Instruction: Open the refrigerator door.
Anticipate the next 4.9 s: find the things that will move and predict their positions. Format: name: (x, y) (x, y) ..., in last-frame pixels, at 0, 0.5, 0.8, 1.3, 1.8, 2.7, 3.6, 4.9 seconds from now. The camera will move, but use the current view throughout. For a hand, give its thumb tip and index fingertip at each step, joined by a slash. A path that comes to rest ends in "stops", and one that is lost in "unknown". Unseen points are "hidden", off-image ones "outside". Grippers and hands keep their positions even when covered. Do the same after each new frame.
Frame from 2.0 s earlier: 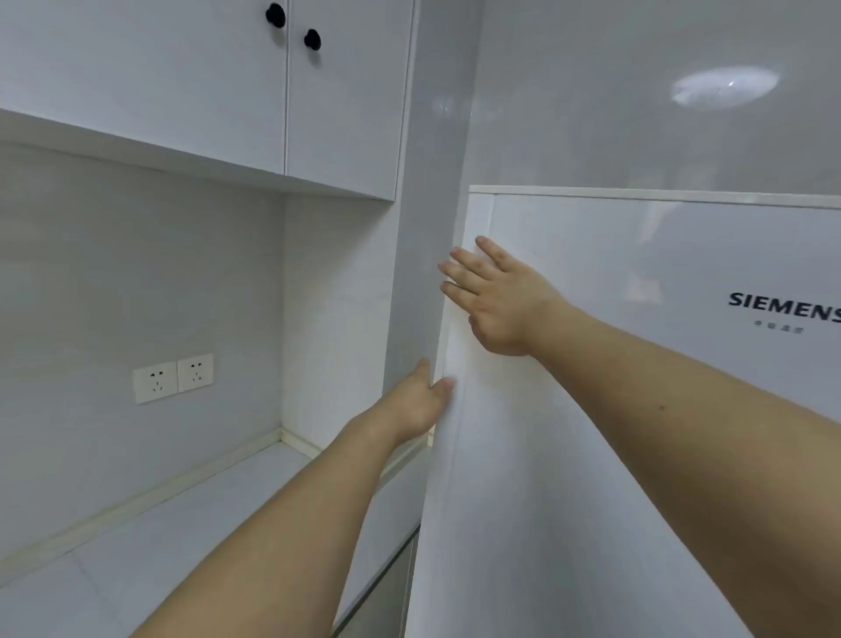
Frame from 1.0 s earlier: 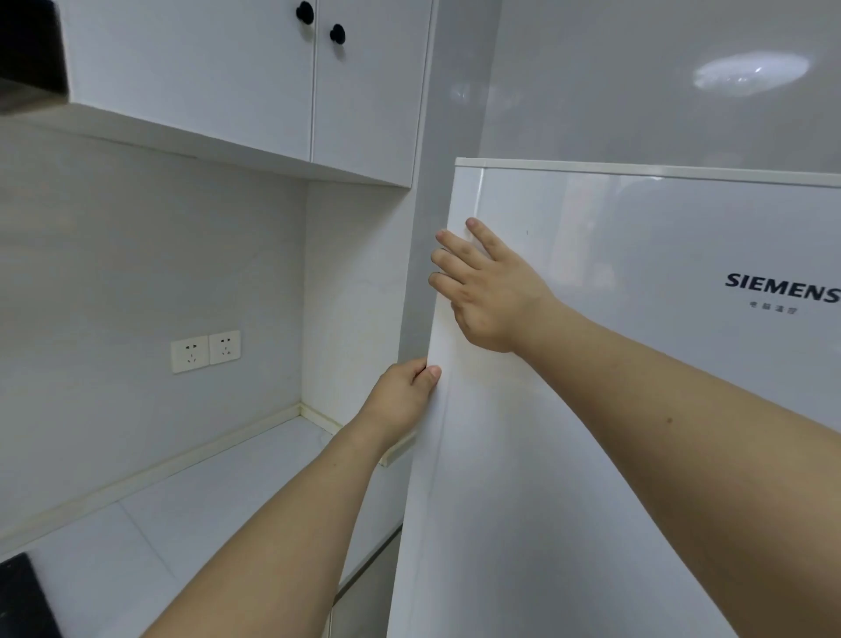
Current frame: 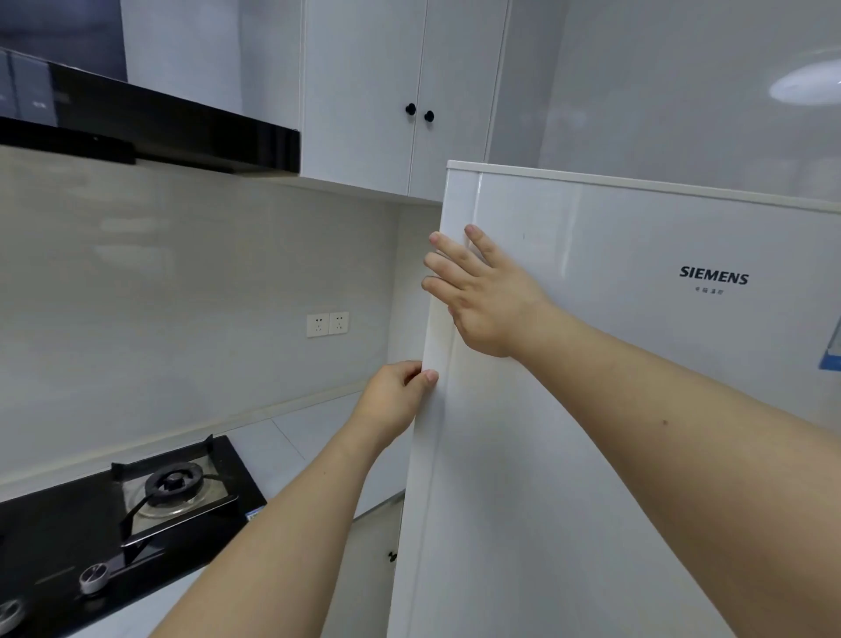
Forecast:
white refrigerator door: (624, 428) (645, 467) (653, 482) (648, 495) (674, 540) (736, 627) (745, 540) (745, 540)
left hand: (431, 370)/(442, 385) (434, 398)/(428, 416) (448, 433)/(432, 452) (530, 567)/(518, 611) outside unknown
right hand: (456, 296)/(447, 281) (461, 311)/(447, 288) (480, 326)/(458, 302) (607, 420)/(528, 351) outside unknown

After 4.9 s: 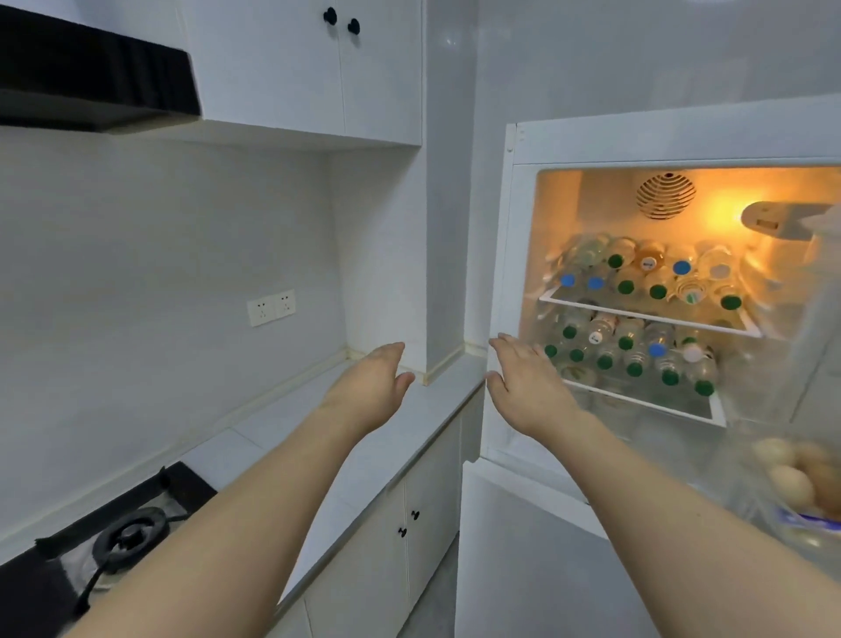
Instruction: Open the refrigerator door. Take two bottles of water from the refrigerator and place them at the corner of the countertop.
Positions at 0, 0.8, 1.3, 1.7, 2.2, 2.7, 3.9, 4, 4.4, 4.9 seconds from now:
pale blue water bottle with light blue cap: (587, 251) (587, 251) (587, 251) (587, 251) (587, 251) (595, 227) (487, 283) (455, 289) (344, 324) (198, 434)
water bottle with green cap and green label: (620, 253) (620, 253) (620, 253) (620, 253) (620, 253) (644, 228) (546, 286) (517, 290) (406, 318) (269, 389)
left hand: (407, 369)/(400, 344) (534, 273)/(544, 268) (576, 254)/(581, 249) (595, 260)/(601, 233) (592, 256)/(595, 231) (596, 201)/(585, 206) (489, 224)/(482, 227) (457, 231)/(451, 234) (344, 271)/(337, 274) (192, 368)/(178, 372)
right hand: (494, 367)/(492, 335) (599, 282)/(613, 264) (618, 264)/(630, 241) (621, 264)/(629, 236) (619, 266)/(621, 244) (663, 198)/(671, 195) (551, 219)/(557, 225) (521, 225)/(525, 231) (401, 268)/(405, 272) (253, 341)/(258, 342)

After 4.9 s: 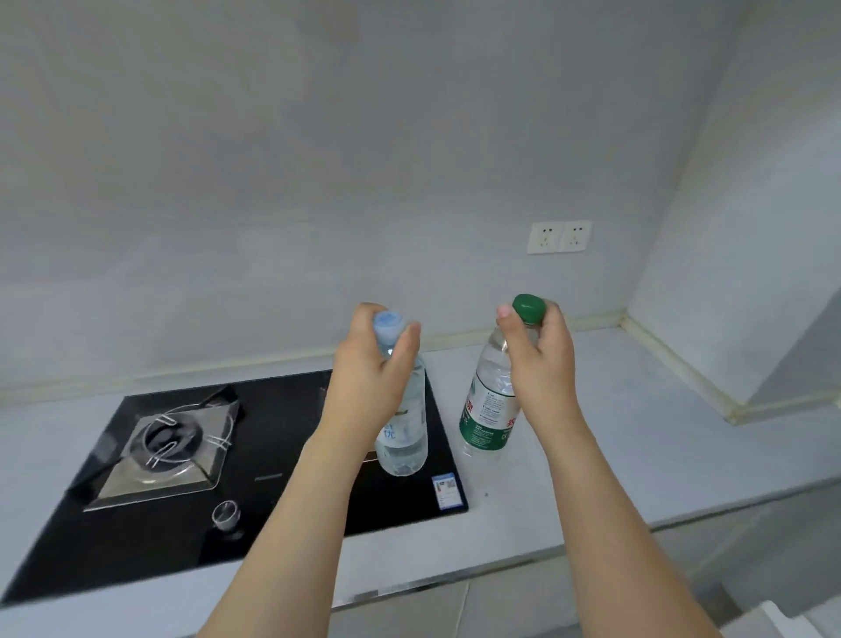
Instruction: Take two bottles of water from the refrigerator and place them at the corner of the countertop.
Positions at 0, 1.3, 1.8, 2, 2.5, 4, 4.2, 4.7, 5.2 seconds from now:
pale blue water bottle with light blue cap: (398, 401) outside outside outside outside outside outside outside outside
water bottle with green cap and green label: (498, 381) outside outside outside outside outside outside outside outside
left hand: (414, 321)/(399, 318) outside outside outside outside outside outside outside outside
right hand: (503, 306)/(509, 309) outside outside outside outside outside outside outside outside

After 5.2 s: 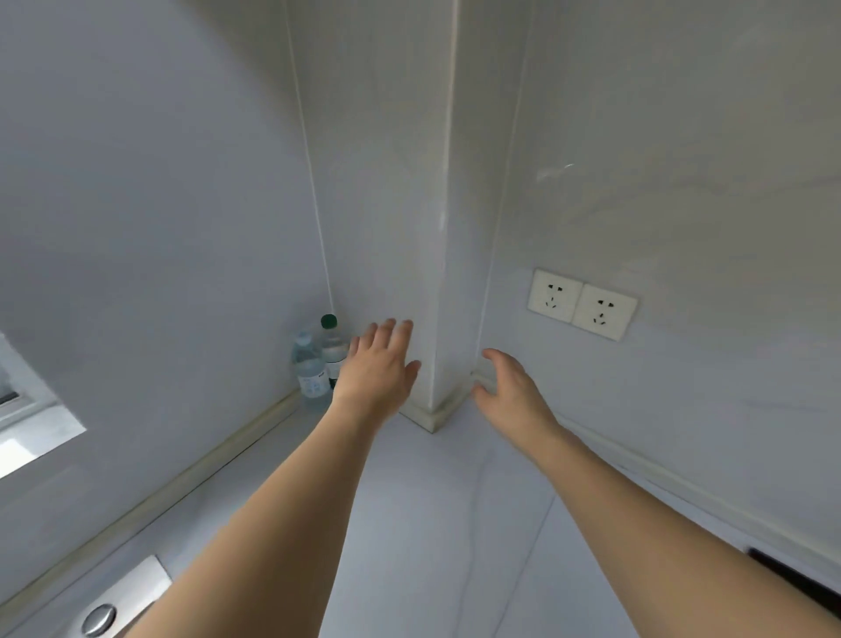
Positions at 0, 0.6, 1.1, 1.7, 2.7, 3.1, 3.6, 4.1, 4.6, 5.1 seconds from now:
left hand: (416, 358)/(405, 319) (701, 403)/(699, 352) outside unknown
right hand: (477, 381)/(485, 348) (797, 472)/(820, 430) outside unknown

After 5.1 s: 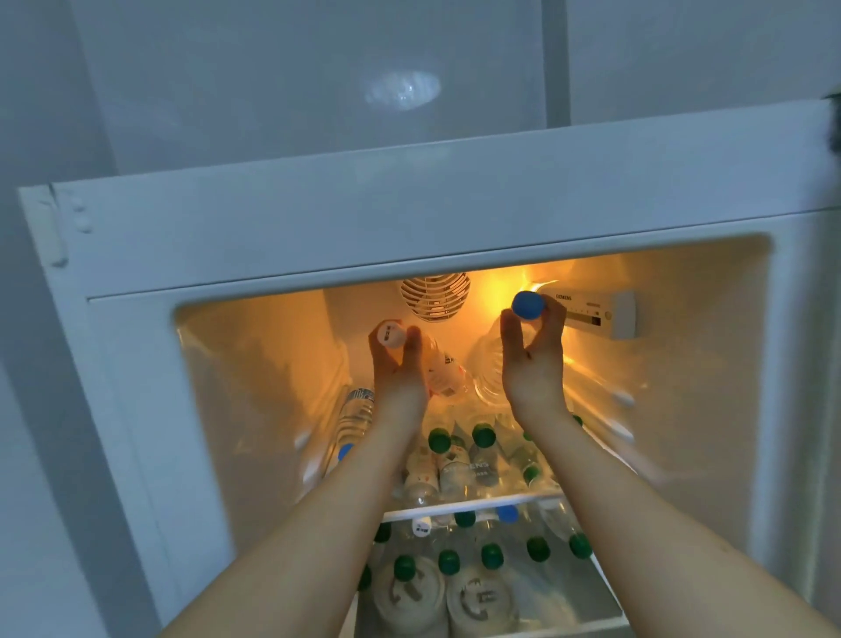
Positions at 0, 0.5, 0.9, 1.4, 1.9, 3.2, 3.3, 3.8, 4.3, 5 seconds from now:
pale yellow drink bottle with white cap: (426, 362) (408, 405) (321, 498) outside hidden hidden hidden hidden hidden hidden
clear ribbed water bottle with blue cap: (505, 355) (501, 394) (452, 483) outside hidden hidden hidden hidden hidden hidden
left hand: (417, 328)/(398, 323) (400, 341)/(386, 329) (284, 412)/(281, 396) outside unknown
right hand: (507, 311)/(530, 290) (509, 314)/(528, 297) (453, 367)/(467, 352) outside/(79, 624) unknown

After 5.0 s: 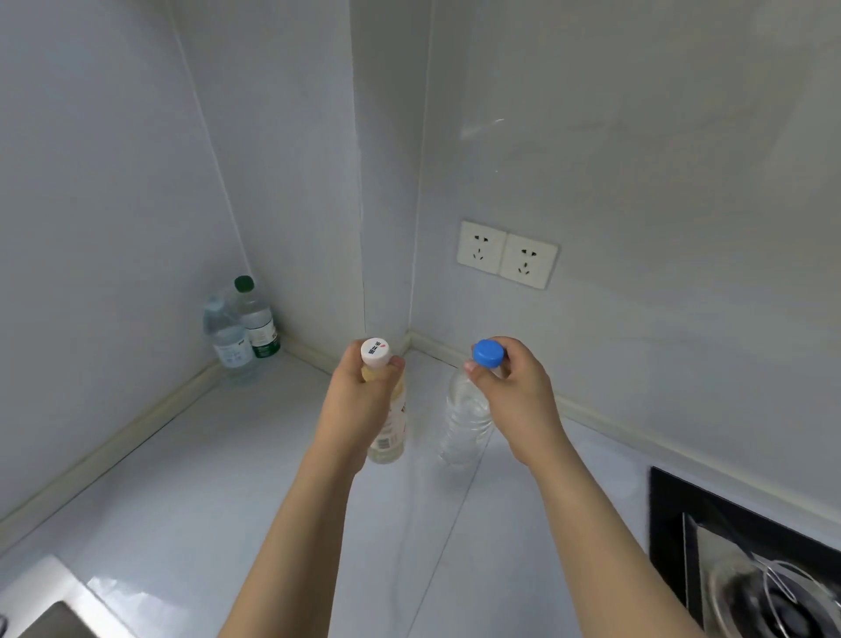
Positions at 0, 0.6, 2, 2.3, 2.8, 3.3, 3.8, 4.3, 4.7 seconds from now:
pale yellow drink bottle with white cap: (384, 405) (208, 386) (160, 381) (154, 388) (154, 388) hidden hidden hidden hidden
clear ribbed water bottle with blue cap: (470, 406) (276, 372) (187, 358) (187, 358) (187, 358) hidden hidden hidden hidden
left hand: (397, 354)/(394, 348) (203, 343)/(200, 346) (159, 348)/(145, 350) (199, 346)/(157, 325) (415, 338)/(411, 306) outside unknown
right hand: (467, 361)/(475, 349) (262, 346)/(267, 332) (208, 348)/(216, 325) (270, 349)/(280, 319) (478, 360)/(492, 321) outside unknown

